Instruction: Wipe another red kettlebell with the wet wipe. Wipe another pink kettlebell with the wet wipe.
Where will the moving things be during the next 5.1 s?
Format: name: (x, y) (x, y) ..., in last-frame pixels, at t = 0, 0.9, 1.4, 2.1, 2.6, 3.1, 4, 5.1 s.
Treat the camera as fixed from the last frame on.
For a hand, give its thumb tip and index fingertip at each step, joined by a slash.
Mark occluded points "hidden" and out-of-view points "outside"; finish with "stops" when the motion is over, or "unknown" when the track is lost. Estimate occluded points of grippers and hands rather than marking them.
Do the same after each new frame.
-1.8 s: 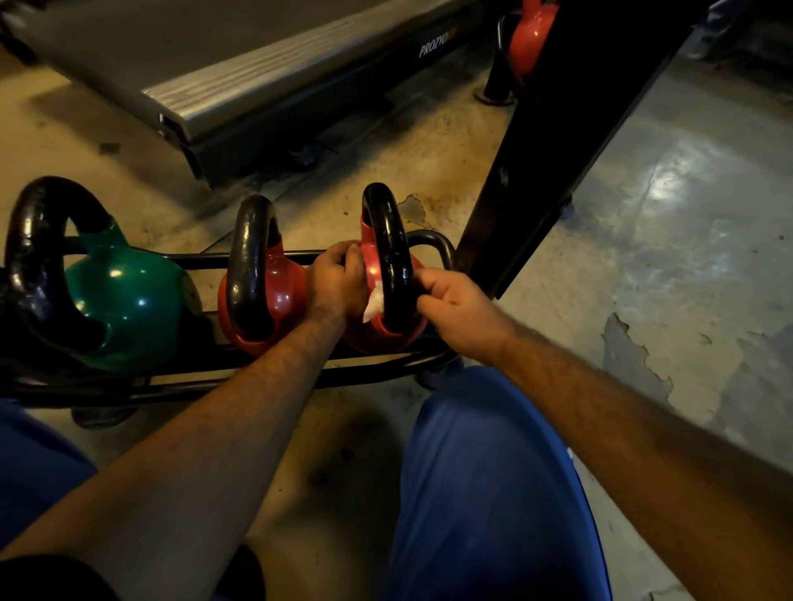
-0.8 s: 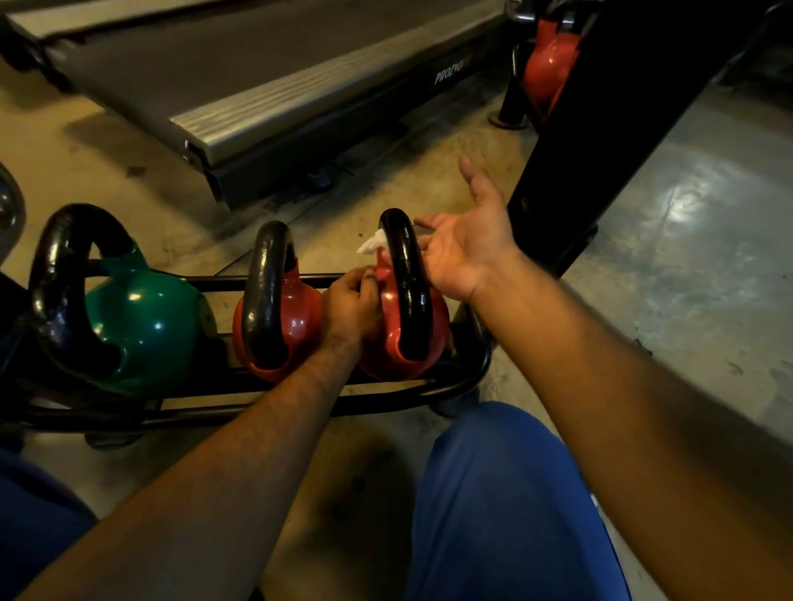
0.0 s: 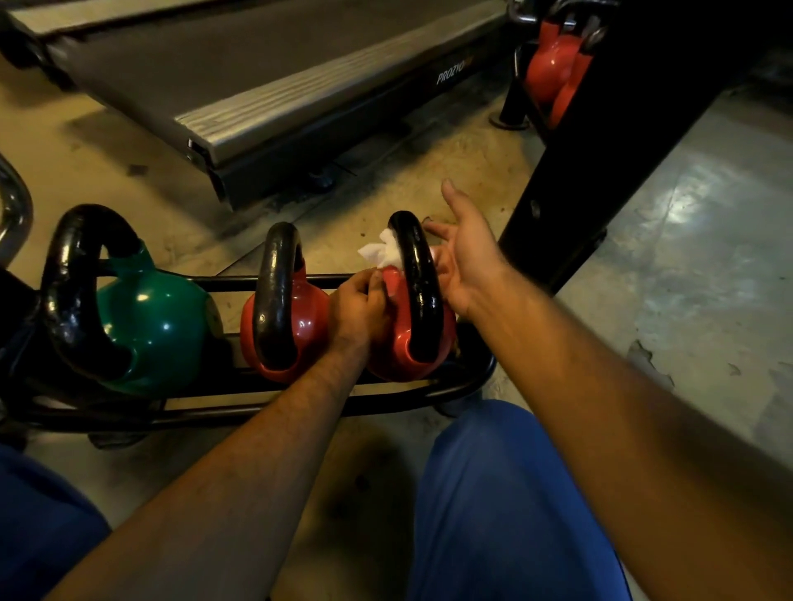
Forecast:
white wet wipe: (385, 250) (405, 309) (405, 310) (386, 253) (383, 254) (449, 336) hidden hidden
left hand: (381, 269)/(397, 280) (383, 278)/(399, 286) (380, 277)/(405, 279) (377, 270)/(392, 283) (381, 271)/(392, 285) (390, 275)/(397, 279) outside unknown
right hand: (437, 185)/(414, 229) (449, 281)/(430, 269) (492, 249)/(441, 263) (446, 201)/(420, 241) (410, 220)/(396, 242) (440, 338)/(434, 300) unknown

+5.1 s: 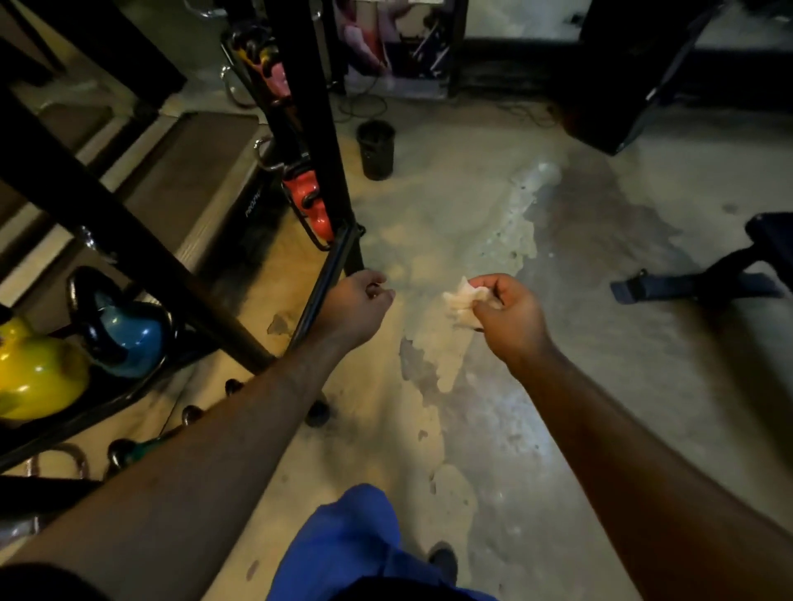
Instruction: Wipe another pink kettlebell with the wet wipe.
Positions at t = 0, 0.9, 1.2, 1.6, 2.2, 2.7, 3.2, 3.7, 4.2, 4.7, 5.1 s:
white wet wipe: (467, 302) (464, 90) (437, 58) (370, 36) (309, 36) (285, 35) (270, 40) (272, 55) (275, 58) (269, 62) (268, 60)
left hand: (391, 285)/(383, 274) (427, 99)/(421, 101) (412, 65)/(404, 69) (360, 55)/(354, 60) (323, 62)/(320, 66) (288, 70)/(282, 88) (295, 80)/(283, 87) stops
right hand: (473, 303)/(468, 291) (463, 93)/(463, 92) (437, 55)/(438, 56) (371, 39)/(376, 31) (312, 32)/(304, 38) (290, 34)/(276, 34) (274, 35)/(263, 43) (277, 48)/(270, 60) (281, 54)/(272, 60) (267, 56)/(267, 67) (267, 51)/(266, 67)

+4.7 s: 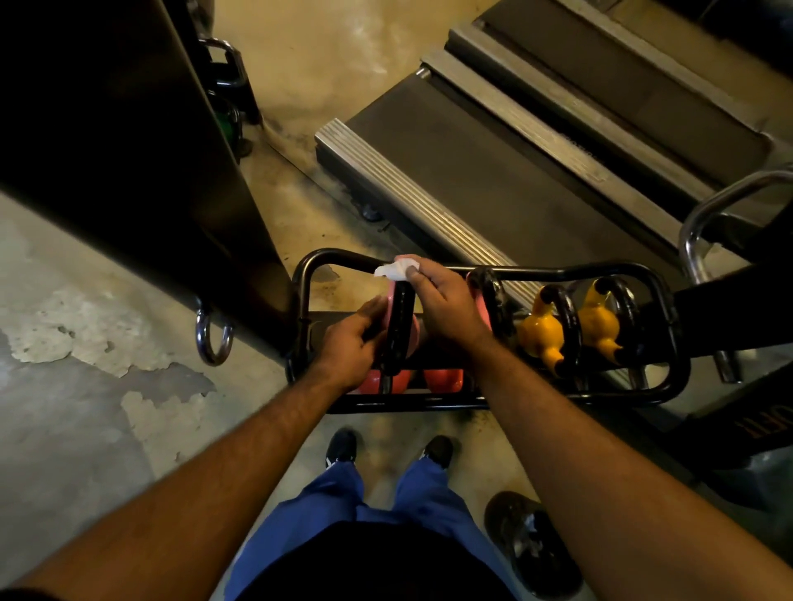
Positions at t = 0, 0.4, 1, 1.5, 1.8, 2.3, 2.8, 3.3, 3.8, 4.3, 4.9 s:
white wet wipe: (396, 269) (406, 271) (402, 296) (392, 299) (404, 296) (401, 328) (401, 328) (404, 300) (401, 302) (379, 323) (389, 322)
left hand: (384, 334)/(386, 299) (390, 333)/(390, 298) (395, 332)/(397, 303) (391, 320)/(397, 312) (389, 321)/(394, 306) (387, 324)/(398, 302) (390, 324)/(399, 300) (398, 327)/(404, 307) (397, 329)/(403, 304) (373, 316)/(384, 331) (374, 324)/(387, 328)
right hand: (407, 269)/(391, 265) (419, 272)/(402, 266) (415, 296)/(400, 295) (401, 301)/(387, 293) (408, 321)/(393, 297) (401, 378)/(383, 357) (402, 374)/(385, 342) (407, 308)/(394, 284) (405, 297)/(395, 284) (379, 369)/(360, 336) (387, 365)/(385, 318)

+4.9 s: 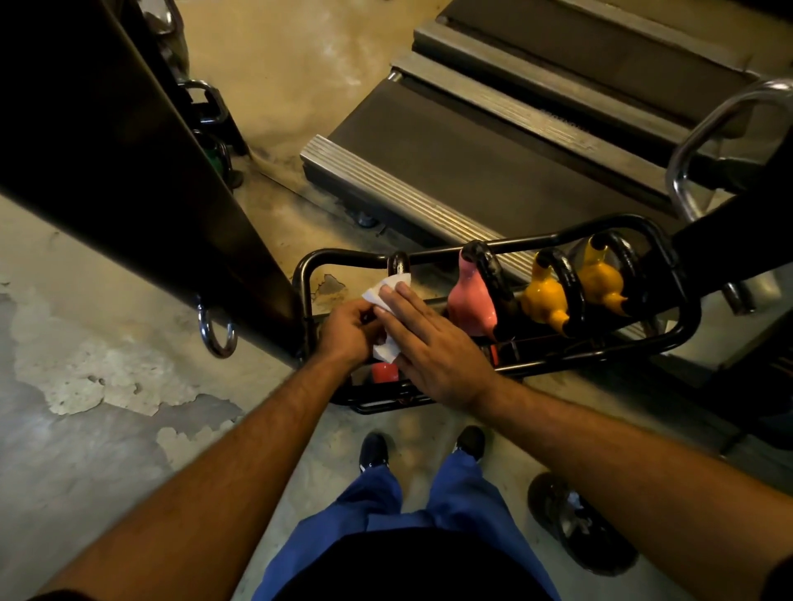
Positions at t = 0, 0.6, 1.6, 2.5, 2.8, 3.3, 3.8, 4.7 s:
white wet wipe: (388, 306) (427, 301) (399, 301) (409, 330) (403, 300) (409, 334) (400, 272) (405, 274)
left hand: (376, 313)/(389, 314) (400, 316)/(395, 288) (388, 319)/(386, 307) (389, 322)/(381, 297) (388, 316)/(389, 304) (391, 318)/(380, 293) stops
right hand: (393, 348)/(383, 302) (433, 294)/(421, 286) (427, 243)/(403, 267) (435, 258)/(401, 318) (428, 237)/(392, 284) (420, 302)/(390, 305) (443, 188)/(407, 251) (418, 224)/(410, 243)

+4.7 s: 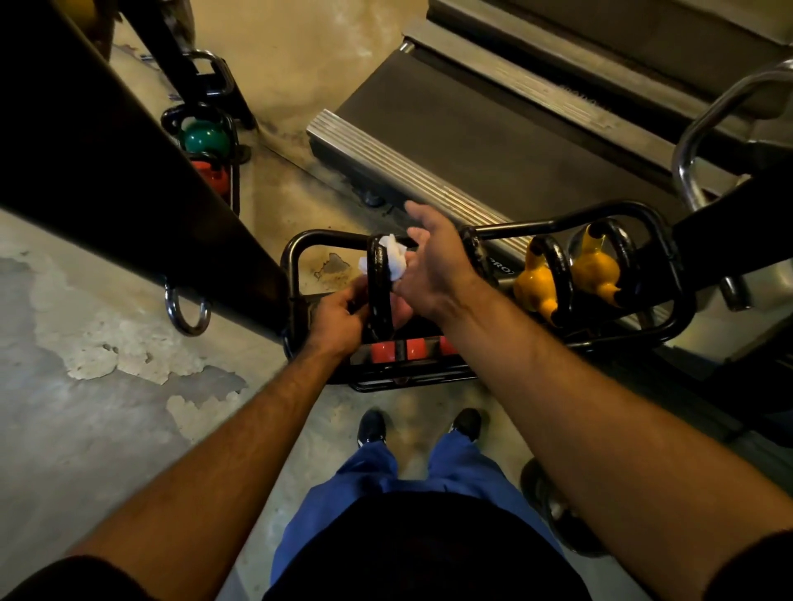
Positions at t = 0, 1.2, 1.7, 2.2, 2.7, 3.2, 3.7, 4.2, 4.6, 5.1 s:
white wet wipe: (388, 258) (451, 354) (529, 307) (492, 243) (468, 236) (469, 238) (461, 239) (477, 255) (466, 236) (480, 264)
left hand: (379, 302)/(374, 278) (374, 344)/(372, 334) (463, 321)/(464, 306) (478, 287)/(481, 267) (460, 290)/(455, 258) (476, 285)/(467, 259) (468, 286)/(461, 267) (468, 291)/(461, 276) (457, 289)/(451, 269) (464, 292)/(462, 277)
right hand: (399, 208)/(396, 226) (468, 346)/(462, 329) (546, 300)/(539, 294) (515, 256)/(500, 238) (488, 268)/(468, 244) (494, 260)/(468, 238) (486, 259)/(455, 249) (493, 300)/(466, 270) (482, 244)/(456, 244) (497, 329)/(466, 285)

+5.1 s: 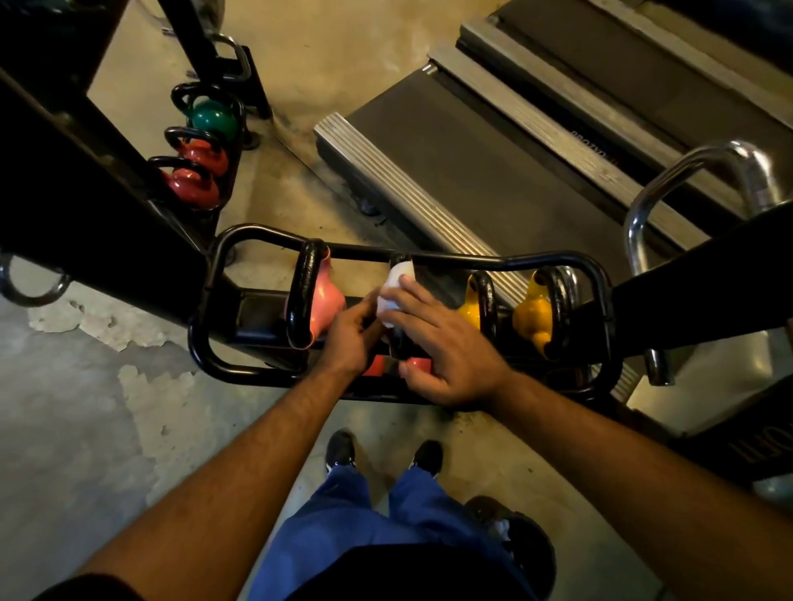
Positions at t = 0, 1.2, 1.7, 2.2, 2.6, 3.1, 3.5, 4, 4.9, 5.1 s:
white wet wipe: (395, 289) (399, 317) (401, 309) (400, 277) (412, 275) (412, 287) (398, 244) (397, 285) (404, 313) (396, 323)
left hand: (388, 315)/(393, 299) (389, 309)/(397, 287) (389, 312)/(396, 288) (401, 312)/(398, 283) (409, 307)/(407, 277) (406, 312)/(403, 284) (396, 309)/(394, 282) (393, 310)/(393, 285) (396, 312)/(397, 290) (393, 310)/(397, 299)
right hand: (396, 359)/(381, 308) (406, 375)/(391, 334) (401, 362)/(385, 331) (389, 326)/(400, 285) (380, 303)/(407, 274) (401, 368)/(398, 304) (398, 267)/(399, 240) (375, 352)/(401, 282) (453, 267)/(429, 280) (406, 289)/(403, 270)

